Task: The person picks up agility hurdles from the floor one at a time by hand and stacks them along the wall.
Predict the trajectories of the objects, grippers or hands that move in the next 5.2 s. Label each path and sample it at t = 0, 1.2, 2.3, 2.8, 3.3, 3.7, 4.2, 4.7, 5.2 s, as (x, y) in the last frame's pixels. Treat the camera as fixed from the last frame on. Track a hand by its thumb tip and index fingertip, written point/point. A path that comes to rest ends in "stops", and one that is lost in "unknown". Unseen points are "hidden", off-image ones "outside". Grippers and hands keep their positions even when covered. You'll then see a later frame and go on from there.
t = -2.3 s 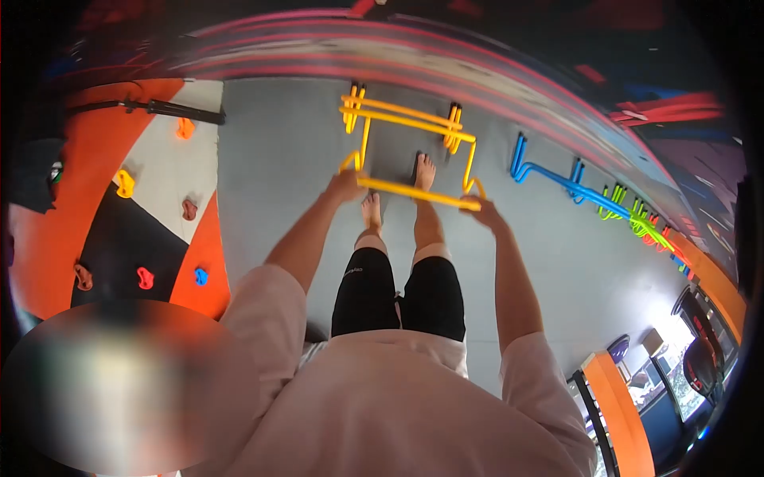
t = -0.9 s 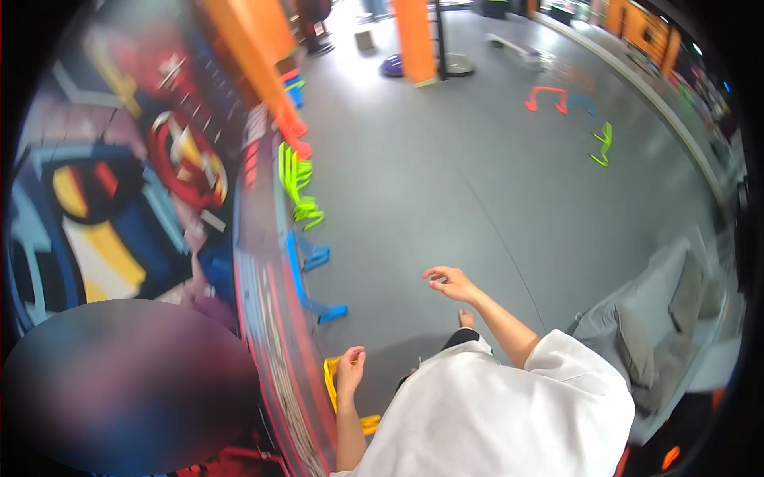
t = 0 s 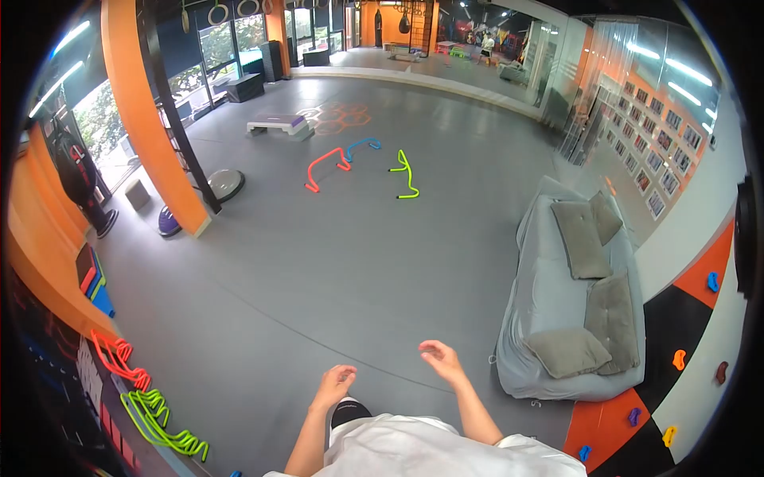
orange agility hurdle: (325, 156) (325, 156) (325, 156) (325, 156) (325, 156) (325, 156) (330, 148) (307, 114) (302, 101)
left hand: (354, 374)/(355, 370) (308, 161)/(294, 150) (320, 109)/(315, 103) (322, 103)/(314, 97) (316, 113)/(310, 111) (317, 153)/(313, 156) (323, 149)/(322, 153) (312, 115)/(314, 116) (307, 105)/(312, 104)
right hand: (423, 354)/(422, 345) (334, 150)/(348, 136) (348, 105)/(347, 99) (343, 93)/(341, 89) (336, 103)/(338, 97) (332, 143)/(330, 143) (339, 143)/(341, 144) (302, 110)/(301, 111) (291, 99)/(294, 97)

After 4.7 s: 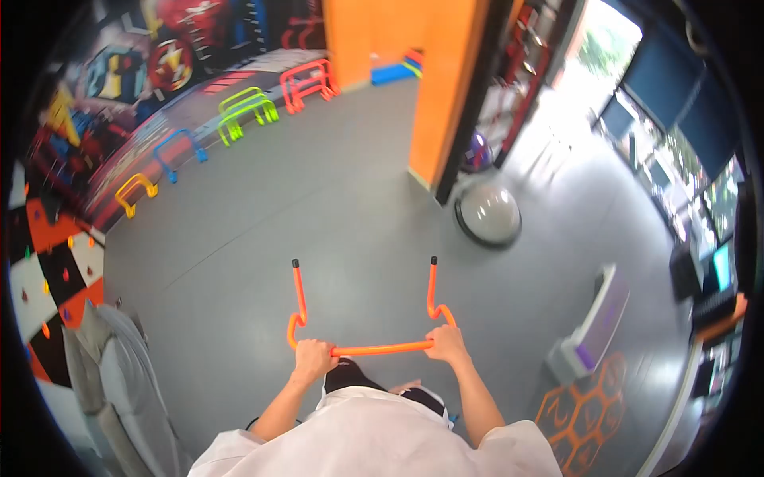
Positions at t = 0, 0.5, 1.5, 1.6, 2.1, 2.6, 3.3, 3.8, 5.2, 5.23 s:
orange agility hurdle: (380, 349) (248, 288) (215, 147) (238, 129) (302, 84) (282, 74) (303, 51) (303, 54) (294, 65) (294, 65)
left hand: (337, 351)/(330, 354) (199, 277)/(195, 291) (174, 150)/(169, 160) (198, 125)/(192, 132) (273, 70)/(266, 74) (256, 74)/(254, 76) (281, 51)/(281, 50) (285, 56)/(285, 56) (286, 65)/(285, 66) (285, 63)/(284, 64)
right hand: (427, 348)/(431, 346) (296, 272)/(302, 284) (252, 110)/(255, 114) (278, 101)/(280, 105) (341, 70)/(337, 73) (305, 53)/(307, 52) (321, 36)/(324, 35) (317, 46)/(319, 45) (306, 63)/(304, 64) (303, 60)/(301, 62)

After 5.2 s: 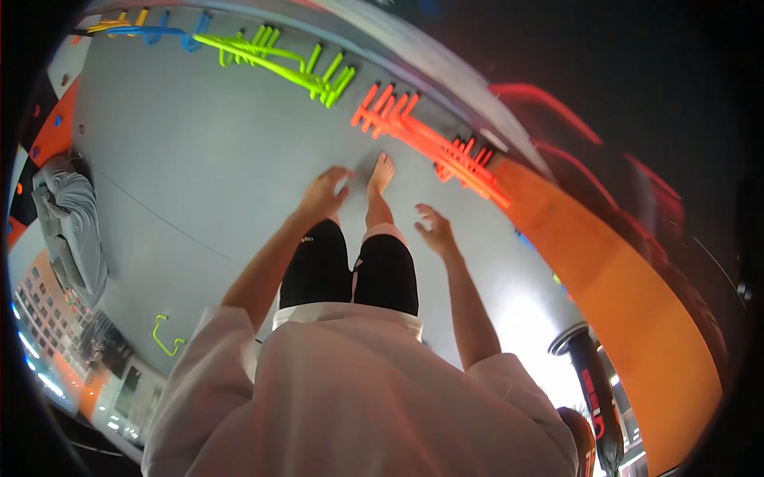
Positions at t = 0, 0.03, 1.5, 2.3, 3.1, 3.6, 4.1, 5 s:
left hand: (346, 188)/(351, 174) (338, 194)/(344, 180) (209, 424)/(207, 422) (163, 387)/(162, 385) (178, 406)/(178, 406) (184, 411)/(184, 410) (178, 412)/(178, 410) (197, 414)/(197, 412)
right hand: (415, 225)/(418, 206) (410, 225)/(413, 205) (170, 407)/(170, 408) (135, 380)/(133, 380) (157, 394)/(159, 395) (169, 412)/(171, 413) (162, 405)/(163, 404) (176, 413)/(177, 413)

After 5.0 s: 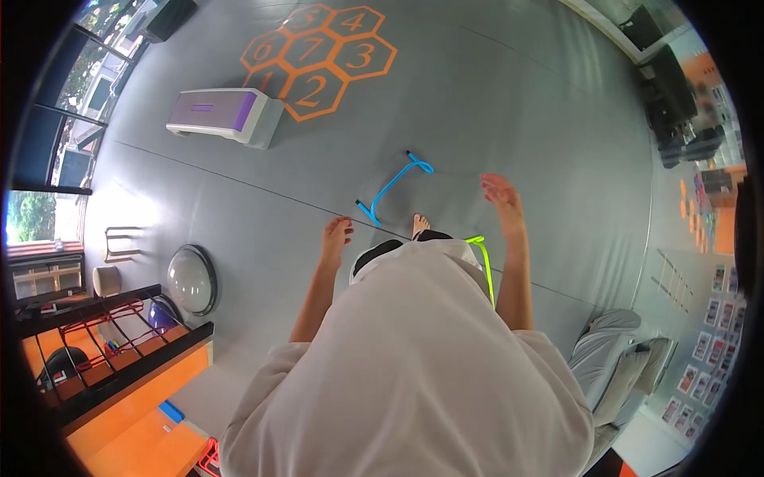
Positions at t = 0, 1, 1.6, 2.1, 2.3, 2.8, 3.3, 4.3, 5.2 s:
blue agility hurdle: (393, 181) (393, 181) (393, 181) (375, 165) (375, 154) (380, 150) (386, 112) outside (224, 368)
left hand: (346, 220)/(352, 219) (322, 145)/(326, 148) (327, 149)/(324, 155) (344, 155)/(336, 159) (344, 143)/(337, 147) (343, 148)/(341, 154) (340, 109)/(339, 112) outside/(281, 2) (269, 272)/(262, 252)
right hand: (486, 188)/(484, 176) (427, 127)/(426, 128) (416, 147)/(410, 159) (413, 162)/(417, 173) (413, 160)/(415, 170) (417, 157)/(418, 161) (430, 125)/(430, 130) (385, 34)/(378, 43) (166, 350)/(157, 336)

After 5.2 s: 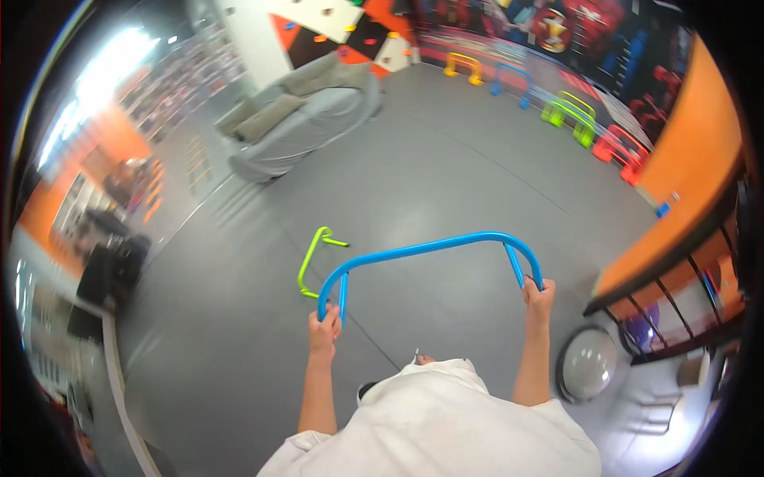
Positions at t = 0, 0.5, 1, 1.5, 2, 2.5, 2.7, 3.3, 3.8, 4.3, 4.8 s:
blue agility hurdle: (427, 247) (566, 248) (563, 153) (531, 133) (554, 93) (532, 114) (534, 52) (523, 48) (513, 53) (508, 46) (504, 36)
left hand: (335, 305)/(330, 319) (482, 231)/(482, 241) (492, 144)/(498, 154) (473, 127)/(478, 136) (508, 88)/(506, 89) (495, 106)/(493, 111) (488, 53)/(487, 58) (489, 52)/(486, 53) (485, 53)/(486, 57) (477, 31)/(484, 36) (485, 30)/(489, 35)
right hand: (525, 278)/(533, 296) (610, 325)/(601, 325) (621, 222)/(613, 226) (584, 169)/(579, 177) (593, 110)/(590, 112) (568, 132)/(566, 142) (584, 86)/(572, 86) (554, 66)/(558, 72) (544, 67)/(540, 72) (543, 46)/(533, 47) (533, 42)/(529, 45)

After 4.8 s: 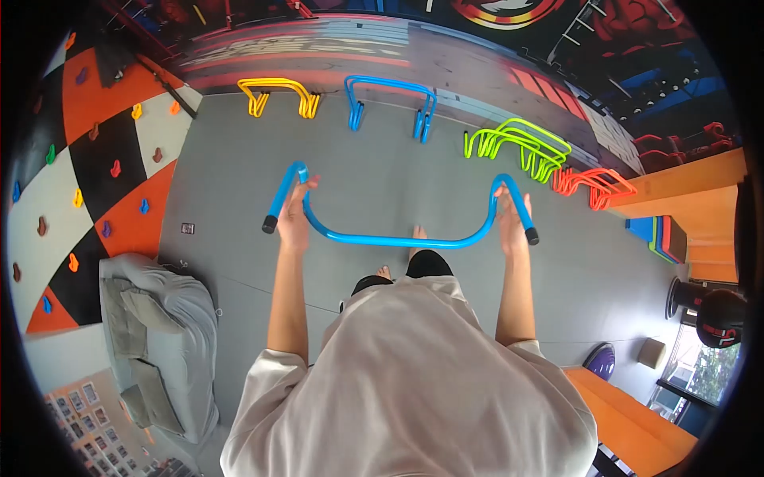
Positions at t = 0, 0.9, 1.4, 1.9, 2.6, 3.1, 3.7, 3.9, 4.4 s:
blue agility hurdle: (400, 241) (396, 98) (389, 111) (375, 80) (375, 80) hidden hidden hidden hidden
left hand: (288, 194)/(313, 182) (348, 132)/(348, 134) (363, 123)/(356, 126) (349, 130)/(340, 130) (321, 265)/(316, 261) (452, 434)/(446, 431) (452, 444)/(449, 436) (434, 469)/(429, 462) outside
right hand: (527, 195)/(503, 190) (439, 136)/(438, 143) (427, 139)/(434, 145) (415, 110)/(421, 112) (298, 160)/(285, 167) (369, 430)/(372, 433) (368, 473)/(373, 469) outside outside

